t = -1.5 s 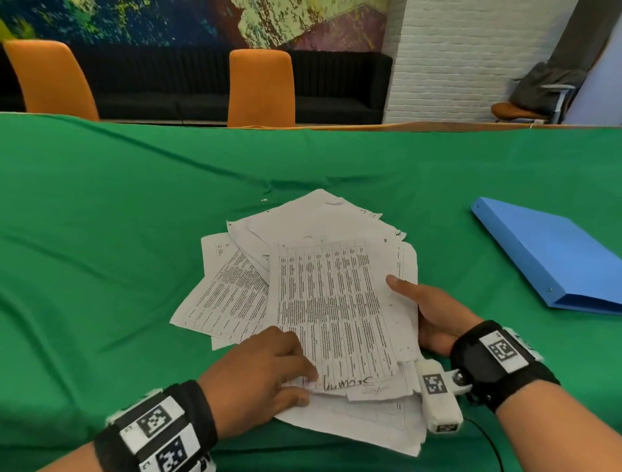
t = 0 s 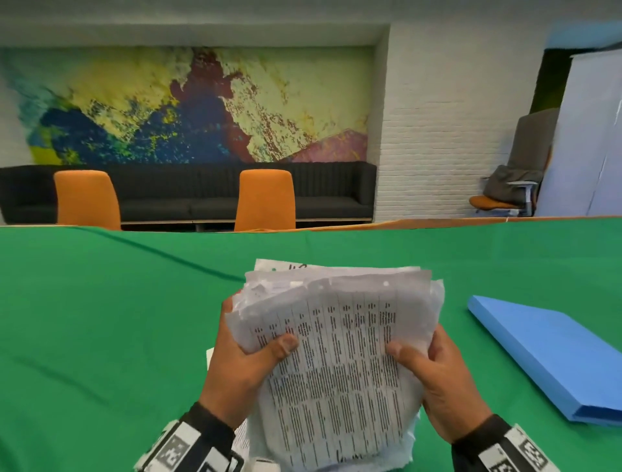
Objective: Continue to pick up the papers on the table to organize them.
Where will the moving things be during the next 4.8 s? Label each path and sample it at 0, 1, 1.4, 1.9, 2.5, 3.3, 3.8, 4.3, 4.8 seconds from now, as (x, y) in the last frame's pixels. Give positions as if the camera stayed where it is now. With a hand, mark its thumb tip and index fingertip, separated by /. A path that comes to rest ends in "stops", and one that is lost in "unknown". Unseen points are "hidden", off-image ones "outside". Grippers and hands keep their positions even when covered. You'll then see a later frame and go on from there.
thick stack of printed papers: (335, 370) (328, 365) (331, 362) (335, 356) (334, 349) (446, 363) (434, 408) (436, 407) (427, 405)
small bunch of printed sheets: (316, 348) (316, 348) (316, 348) (316, 348) (316, 348) (316, 348) (316, 348) (327, 341) (317, 295)
left hand: (298, 343)/(265, 295) (288, 350)/(267, 303) (290, 325)/(284, 297) (291, 320)/(283, 272) (293, 321)/(277, 305) (233, 367)/(218, 362) (258, 349)/(232, 343) (286, 332)/(260, 338) (245, 295)/(237, 310)
right hand: (387, 353)/(393, 320) (377, 359)/(378, 320) (381, 328)/(373, 297) (392, 313)/(381, 298) (380, 314)/(374, 300) (474, 386)/(466, 372) (466, 429)/(458, 418) (464, 427)/(454, 414) (458, 427)/(445, 408)

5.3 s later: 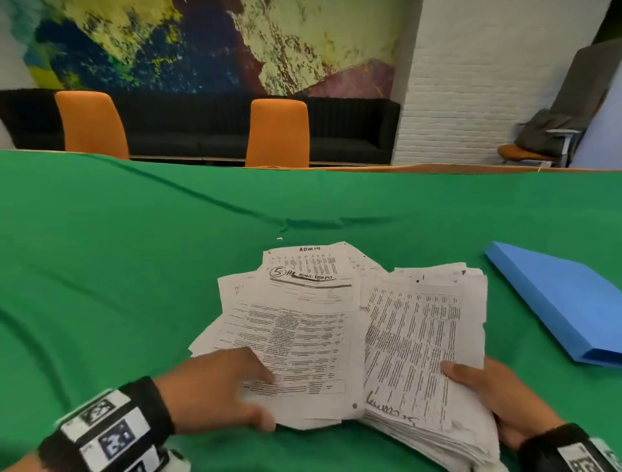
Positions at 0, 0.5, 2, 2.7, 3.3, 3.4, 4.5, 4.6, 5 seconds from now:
thick stack of printed papers: (423, 355) (414, 359) (404, 350) (435, 364) (414, 364) (414, 366) (406, 373) (402, 383) (408, 370)
small bunch of printed sheets: (287, 350) (276, 343) (276, 182) (403, 351) (397, 363) (400, 365) hidden hidden hidden
HR form sheet: (311, 290) (311, 290) (311, 290) (311, 290) (311, 290) (311, 290) (319, 227) (364, 273) (403, 355)
left hand: (276, 419)/(279, 380) (234, 315)/(228, 306) (213, 267)/(213, 246) (359, 389)/(352, 368) (328, 335)/(337, 328) (336, 336)/(350, 331) (252, 229)/(263, 227) (299, 276)/(307, 275) (328, 306)/(318, 294)
right hand: (440, 372)/(429, 359) (440, 374)/(430, 362) (439, 374)/(428, 361) (479, 322)/(439, 332) (461, 342)/(438, 346) (459, 343)/(438, 349) (439, 371)/(429, 352) (445, 349)/(432, 348) (439, 365)/(432, 354)

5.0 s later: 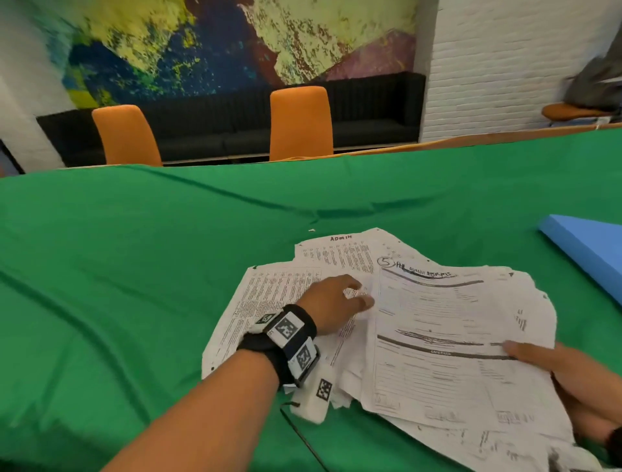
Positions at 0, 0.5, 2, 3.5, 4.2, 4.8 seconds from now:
thick stack of printed papers: (462, 360) (465, 368) (481, 370) (444, 358) (464, 358) (449, 360)
HR form sheet: (457, 346) (465, 358) (518, 393) hidden hidden hidden
printed table sheet: (258, 307) (267, 311) (466, 310) (458, 336) (451, 352) (442, 354)
printed sheets with red mark: hidden (331, 322) (331, 322) (331, 322) (331, 322) (289, 290)
left hand: (370, 296)/(357, 285) (240, 280)/(242, 282) (489, 369)/(502, 362) (499, 415)/(505, 415) (481, 367)/(452, 331) (259, 261)/(258, 263)
right hand: (498, 354)/(487, 342) (505, 351)/(486, 347) (529, 305)/(485, 318) (504, 330)/(486, 336) (498, 353)/(485, 341) (499, 354)/(487, 344)

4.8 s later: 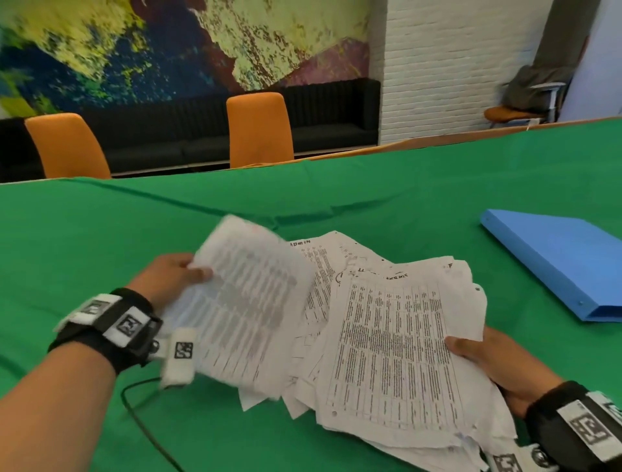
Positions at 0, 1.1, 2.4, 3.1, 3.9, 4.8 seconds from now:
thick stack of printed papers: (403, 355) (400, 350) (407, 320) (397, 343) (407, 345) (432, 343)
printed table sheet: (394, 350) (391, 346) (394, 322) (392, 343) hidden hidden
printed sheets with red mark: (243, 302) (193, 225) (312, 252) (246, 173) (403, 337) (420, 339)
few printed table sheets: hidden (267, 319) (267, 319) (267, 319) (267, 319) (196, 188)
left hand: (210, 274)/(211, 276) (147, 256)/(151, 250) (282, 233)/(277, 236) (196, 191)/(205, 174) (368, 350)/(348, 285) (133, 197)/(142, 196)
right hand: (447, 344)/(436, 336) (448, 347)/(439, 341) (467, 333)/(466, 311) (448, 346)/(439, 340) (453, 342)/(441, 346) (460, 334)/(472, 338)

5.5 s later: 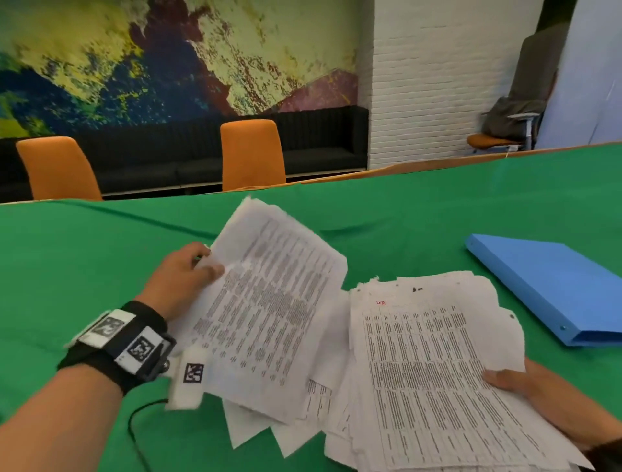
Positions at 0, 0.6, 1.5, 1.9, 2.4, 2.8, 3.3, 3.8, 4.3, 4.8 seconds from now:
thick stack of printed papers: (437, 375) (406, 370) (342, 246) (338, 310) (332, 321) (333, 309) (320, 282) (334, 312) (441, 370) (435, 370)
few printed table sheets: (267, 302) (403, 361) hidden hidden hidden hidden hidden hidden hidden hidden
small bunch of printed sheets: hidden hidden hidden hidden hidden hidden hidden hidden (302, 303) (315, 297)
left hand: (222, 266)/(218, 269) (340, 331)/(328, 302) (280, 248)/(258, 224) (295, 308)/(264, 262) (292, 313)/(247, 263) (292, 301)/(244, 263) (290, 297)/(247, 271) (299, 306)/(272, 281) (243, 326)/(229, 340) (275, 297)/(251, 287)
right hand: (485, 377)/(477, 374) (479, 320)/(441, 340) (393, 271)/(390, 273) (386, 303)/(392, 260) (383, 303)/(392, 259) (379, 292)/(386, 271) (365, 284)/(374, 254) (376, 328)/(368, 301) (476, 380)/(465, 373) (473, 379)/(463, 373)

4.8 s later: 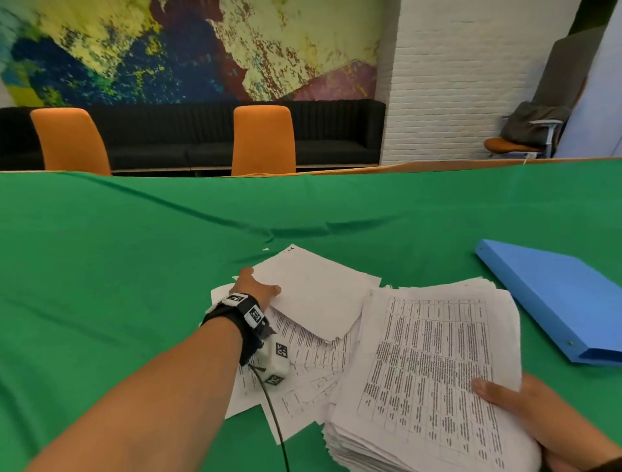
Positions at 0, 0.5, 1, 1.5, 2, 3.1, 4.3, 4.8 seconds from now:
thick stack of printed papers: (432, 375) (434, 375) (437, 370) (439, 368) (432, 366) (441, 387) (462, 370) (398, 367)
small bunch of printed sheets: (316, 290) (301, 193) (350, 325) (328, 320) (286, 257) (439, 376) (463, 360) (398, 357)
loose bundle of printed papers: (296, 375) (296, 375) (296, 375) (296, 375) (296, 375) (296, 375) (229, 286) (217, 366)
left hand: (275, 287)/(252, 274) (269, 201)/(295, 192) (389, 286)/(382, 293) (303, 292)/(273, 286) (264, 224)/(263, 219) (365, 319)/(344, 328) (171, 272)/(183, 258) (172, 350)/(184, 334)
right hand: (471, 387)/(461, 380) (473, 389)/(462, 381) (474, 386)/(467, 382) (473, 385)/(467, 383) (461, 383)/(462, 379) (478, 393)/(468, 374) (487, 383)/(489, 363) (431, 380)/(419, 366)

